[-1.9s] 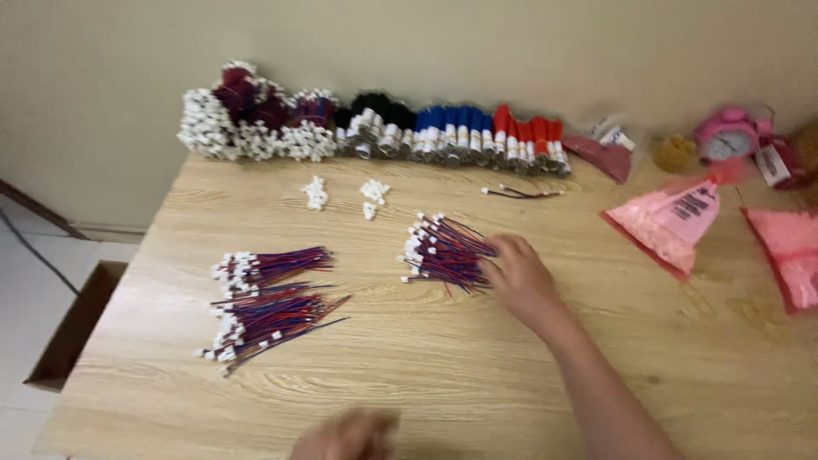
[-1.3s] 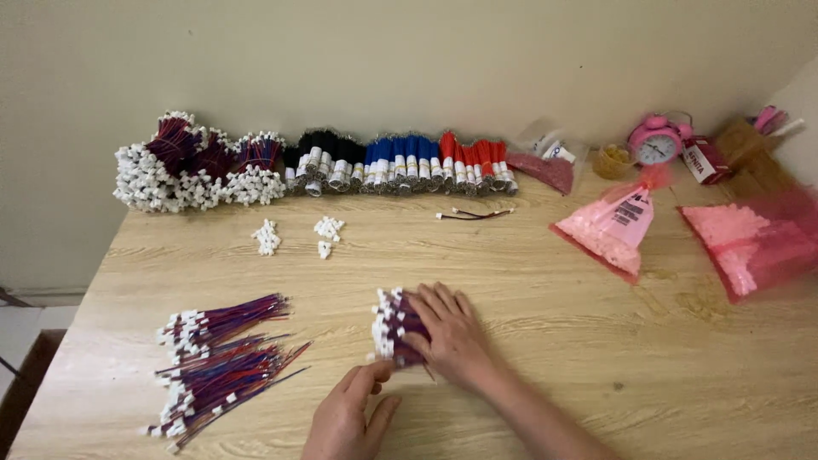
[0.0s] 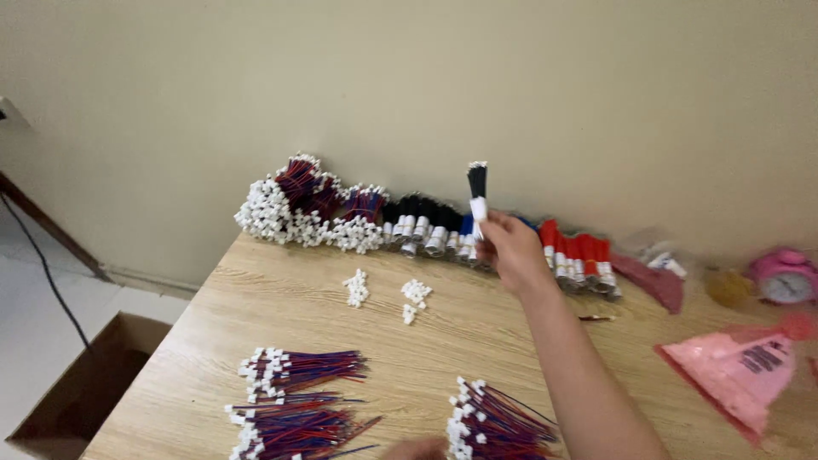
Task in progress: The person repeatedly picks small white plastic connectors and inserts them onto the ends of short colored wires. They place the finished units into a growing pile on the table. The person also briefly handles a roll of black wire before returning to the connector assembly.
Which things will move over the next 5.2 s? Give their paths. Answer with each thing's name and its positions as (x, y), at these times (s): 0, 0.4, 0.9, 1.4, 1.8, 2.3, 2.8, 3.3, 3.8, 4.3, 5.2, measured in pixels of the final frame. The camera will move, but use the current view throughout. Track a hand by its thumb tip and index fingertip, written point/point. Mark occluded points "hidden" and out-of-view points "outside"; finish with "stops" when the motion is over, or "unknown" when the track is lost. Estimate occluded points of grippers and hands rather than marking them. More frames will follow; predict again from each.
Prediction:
bundle of black wires: (479, 202) (501, 357) (545, 414) (527, 408) (516, 397) (515, 407) (507, 390) (513, 389) (518, 408) (517, 402) (547, 390)
white paper wrapper: (479, 215) (547, 380) (554, 409) (533, 403) (524, 390) (527, 397) (515, 383) (519, 382) (529, 404) (526, 397) (553, 382)
left hand: (425, 453)/(428, 422) (520, 384)/(554, 345) (553, 427)/(546, 388) (535, 425)/(529, 390) (522, 409)/(515, 381) (528, 422)/(524, 389) (519, 405)/(511, 375) (520, 408)/(520, 379) (527, 431)/(529, 399) (523, 421)/(520, 388) (546, 421)/(550, 376)
right hand: (480, 223)/(484, 218) (543, 392)/(539, 342) (578, 429)/(584, 425) (561, 426)/(565, 438) (558, 418)/(558, 425) (563, 375)/(552, 382) (583, 399)/(571, 403) (540, 404)/(535, 392) (580, 370)/(577, 368) (681, 377)/(679, 375) (562, 400)/(564, 356)

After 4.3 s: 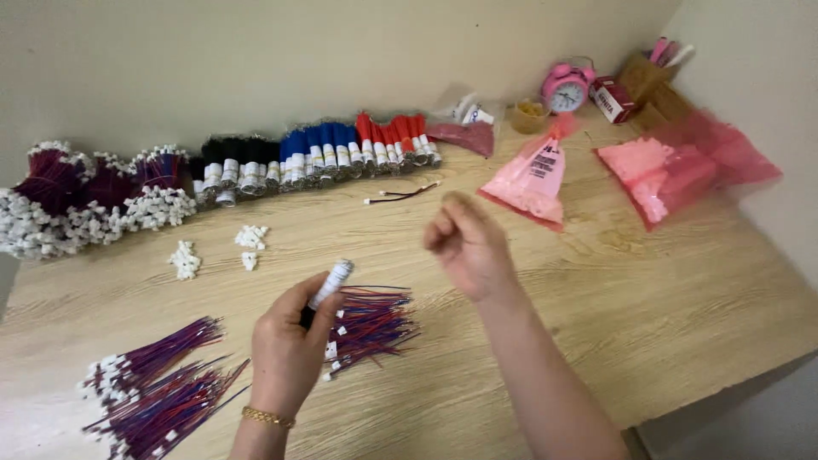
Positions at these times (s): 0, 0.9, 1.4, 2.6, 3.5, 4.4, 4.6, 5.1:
bundle of black wires: (326, 289) (290, 278) (234, 319) (382, 301) (282, 281) (419, 254) (416, 259) (414, 272)
white paper wrapper: (332, 281) (344, 258) (348, 280) (384, 299) hidden hidden hidden hidden
left hand: (334, 301)/(328, 276) (346, 291)/(342, 254) (340, 303)/(332, 272) (354, 313)/(361, 272) (325, 291)/(322, 256) (327, 295)/(325, 276) (341, 294)/(337, 285) (330, 310)/(329, 300)
right hand: (445, 206)/(443, 205) (353, 268)/(351, 232) (342, 279)/(336, 272) (401, 278)/(393, 281) (710, 364)/(704, 362) (461, 261)/(466, 251) (451, 271)/(456, 246) (438, 257)/(441, 253)

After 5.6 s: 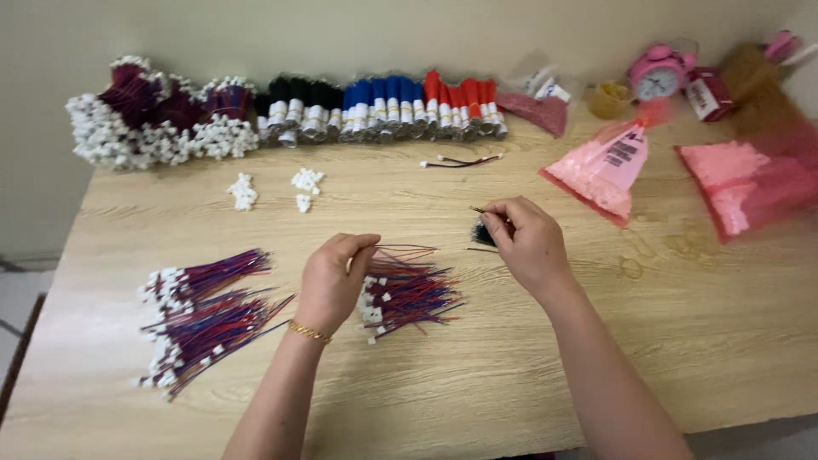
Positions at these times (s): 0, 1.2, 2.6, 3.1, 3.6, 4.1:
pile of red and blue wires with white connectors: (409, 295) (391, 210) stops
red and blue lead with white connector: (399, 248) (322, 224) (379, 251) (384, 256) (397, 261) (398, 291)
left hand: (372, 248)/(379, 240) (300, 240)/(298, 227) (365, 251)/(375, 241) (366, 254)/(377, 245) (380, 268)/(389, 259) (369, 260)/(370, 252)
right hand: (485, 216)/(485, 213) (388, 247)/(385, 242) (391, 250)/(389, 250) (393, 253)/(389, 254) (393, 263)/(398, 270) (430, 238)/(431, 243)

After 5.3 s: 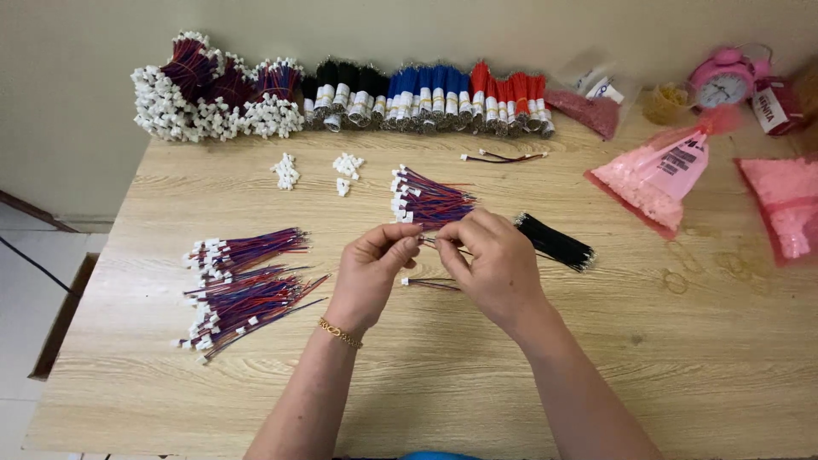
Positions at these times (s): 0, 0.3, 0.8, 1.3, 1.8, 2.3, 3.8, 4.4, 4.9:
red and blue lead with white connector: hidden hidden hidden hidden hidden hidden (414, 222) (430, 241) (433, 245)
left hand: (415, 241)/(418, 230) (412, 243)/(419, 233) (415, 245)/(421, 234) (418, 246)/(424, 236) (421, 246)/(427, 237) (420, 251)/(425, 242) (398, 223)/(397, 217) (415, 244)/(418, 235) (417, 248)/(420, 238)
right hand: (441, 237)/(441, 242) (441, 243)/(442, 248) (444, 244)/(443, 248) (446, 248)/(449, 253) (446, 248)/(451, 253) (442, 252)/(448, 256) (488, 223)/(484, 221) (443, 239)/(443, 242) (444, 245)/(446, 245)

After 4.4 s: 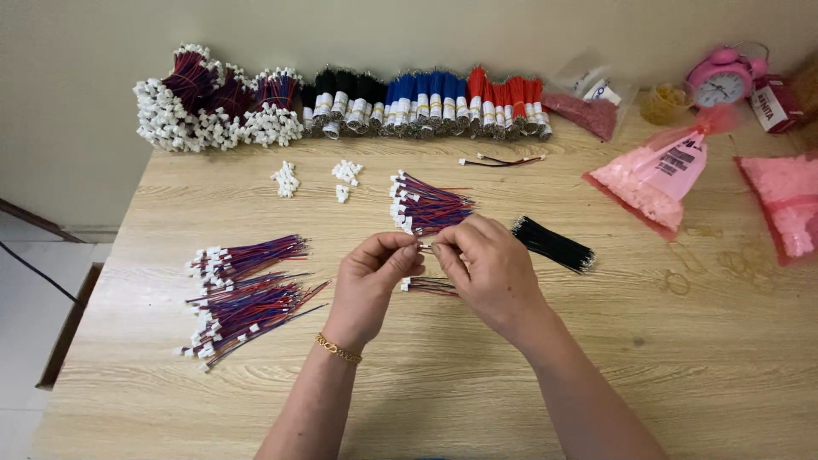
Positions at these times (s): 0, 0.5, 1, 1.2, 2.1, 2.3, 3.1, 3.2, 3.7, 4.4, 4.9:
red and blue lead with white connector: (426, 247) (429, 251) (430, 252) (431, 253) (431, 272) (444, 279) hidden hidden hidden hidden hidden
red and blue lead with white connector: hidden hidden hidden hidden hidden hidden hidden hidden (419, 220) (429, 247) (421, 249)
left hand: (412, 250)/(414, 241) (414, 253)/(417, 244) (415, 254)/(418, 243) (415, 255)/(419, 245) (422, 272)/(424, 263) (417, 276)/(416, 268) (404, 219)/(406, 212) (404, 220)/(408, 210) (404, 227)/(406, 216) (421, 250)/(423, 241) (412, 252)/(413, 234)
right hand: (438, 244)/(438, 248) (440, 251)/(442, 251) (441, 253)/(445, 257) (442, 255)/(445, 257) (435, 270)/(443, 271) (493, 247)/(496, 242) (536, 214)/(533, 210) (513, 217)/(509, 211) (463, 231)/(459, 226) (438, 252)/(439, 248) (439, 251)/(440, 251)

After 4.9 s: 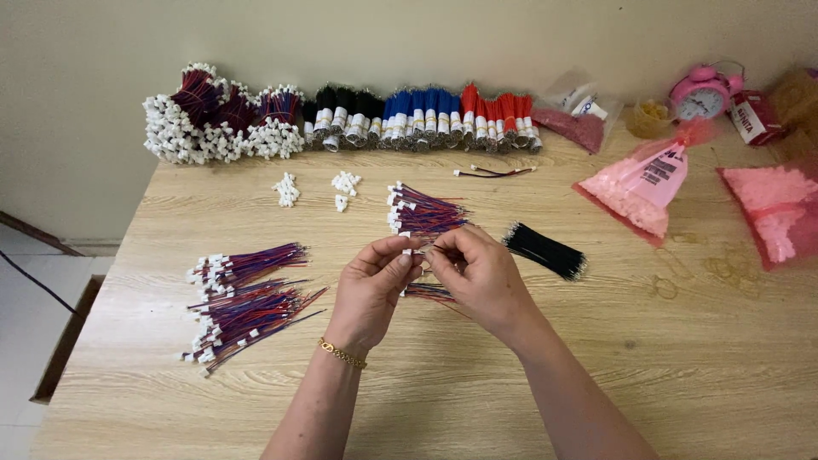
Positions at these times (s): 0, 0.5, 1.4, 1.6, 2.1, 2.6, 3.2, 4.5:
red and blue lead with white connector: hidden hidden hidden hidden (438, 264) (426, 251) (422, 248) (427, 257)
left hand: (407, 255)/(407, 239) (403, 256)/(406, 238) (416, 263)/(418, 248) (414, 266)/(417, 251) (425, 276)/(418, 266) (414, 262)/(411, 257) (405, 243)/(410, 239) (413, 250)/(419, 246)
right hand: (431, 253)/(433, 253) (430, 258)/(434, 255) (433, 262)/(437, 262) (430, 260)/(430, 259) (460, 248)/(458, 248) (452, 258)/(449, 255) (436, 252)/(434, 253) (435, 259)/(440, 263)

